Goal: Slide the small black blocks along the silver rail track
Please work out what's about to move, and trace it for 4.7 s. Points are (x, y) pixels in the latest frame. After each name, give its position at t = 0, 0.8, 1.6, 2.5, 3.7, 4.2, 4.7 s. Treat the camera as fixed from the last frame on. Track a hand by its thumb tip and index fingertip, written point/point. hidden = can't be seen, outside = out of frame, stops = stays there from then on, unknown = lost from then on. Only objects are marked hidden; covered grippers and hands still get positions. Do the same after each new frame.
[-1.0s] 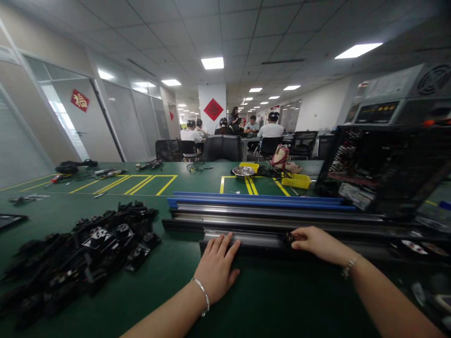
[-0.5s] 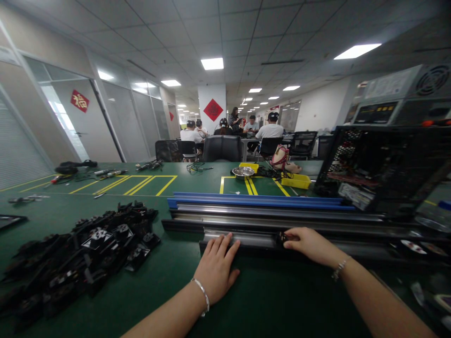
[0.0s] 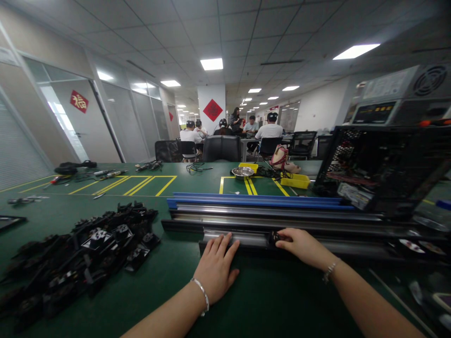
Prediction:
small black socket block: (273, 238) (265, 238) (261, 238) (254, 237) (245, 236) (241, 236) (238, 235)
right hand: (277, 243)/(274, 241) (269, 241)/(267, 238) (267, 243)/(267, 235) (264, 250)/(259, 244) (260, 258)/(252, 243) (259, 259)/(249, 244) (256, 257)/(244, 238)

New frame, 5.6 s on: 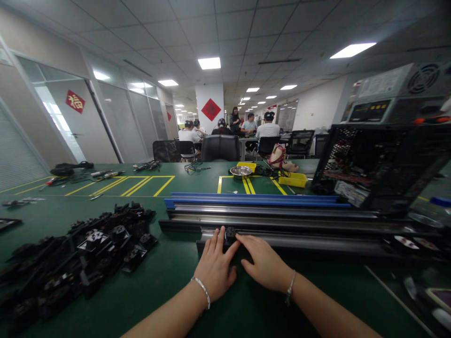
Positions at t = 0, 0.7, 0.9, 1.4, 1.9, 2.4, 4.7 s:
small black socket block: (230, 234) (228, 233) (228, 233) (226, 232) (225, 233) (221, 232) (145, 218)
left hand: (229, 267)/(239, 239) (230, 267)/(239, 239) (231, 266)/(238, 239) (234, 265)/(236, 238) (233, 261)/(234, 237) (229, 258)/(229, 237) (162, 220)/(156, 218)

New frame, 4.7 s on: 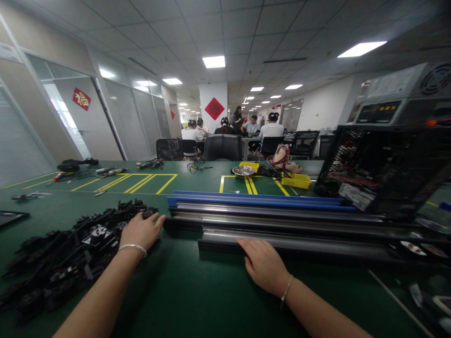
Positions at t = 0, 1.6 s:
left hand: (164, 217)/(159, 215) (223, 259)/(229, 235)
right hand: (249, 258)/(236, 240) (383, 227)/(405, 227)

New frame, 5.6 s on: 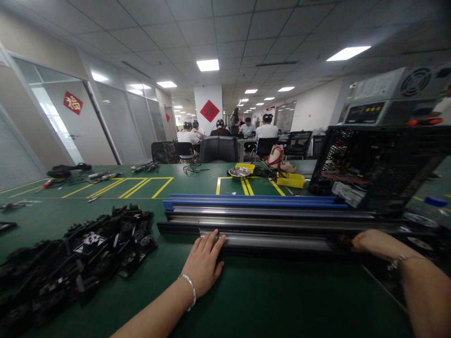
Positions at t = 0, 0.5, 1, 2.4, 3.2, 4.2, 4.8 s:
small black socket block: (343, 242) (331, 241) hidden (316, 240) (301, 239) (291, 239) (285, 239)
right hand: (358, 247)/(363, 255) (345, 246)/(347, 253) unknown

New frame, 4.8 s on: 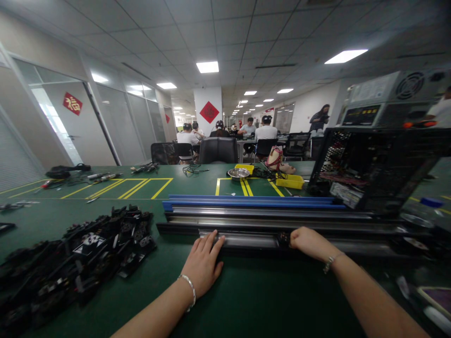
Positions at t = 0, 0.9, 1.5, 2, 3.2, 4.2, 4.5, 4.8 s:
small black socket block: (283, 239) (277, 239) (268, 239) (263, 239) (260, 240) (251, 239) stops
right hand: (294, 246)/(296, 251) (289, 241)/(281, 239) (277, 239)/(272, 242) (271, 239)/(266, 240) (267, 238)/(261, 239) (258, 243)/(253, 243) (258, 243)/(251, 240) (259, 241)/(256, 236)

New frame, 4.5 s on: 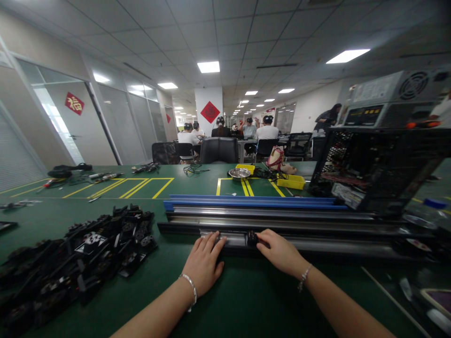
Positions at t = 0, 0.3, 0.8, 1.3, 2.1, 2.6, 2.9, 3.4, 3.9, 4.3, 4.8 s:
small black socket block: (251, 239) (251, 239) (242, 239) (240, 238) (234, 237) (232, 236) (230, 237) (226, 236) (224, 235) (221, 234) (218, 234)
right hand: (259, 243)/(252, 241) (260, 242)/(257, 236) (256, 247)/(247, 238) (253, 251)/(245, 242) (246, 256)/(238, 241) (244, 257)/(235, 241) (243, 260)/(234, 241) (240, 267)/(230, 243) (241, 264)/(229, 242) (238, 264)/(226, 242) (234, 268)/(224, 244)

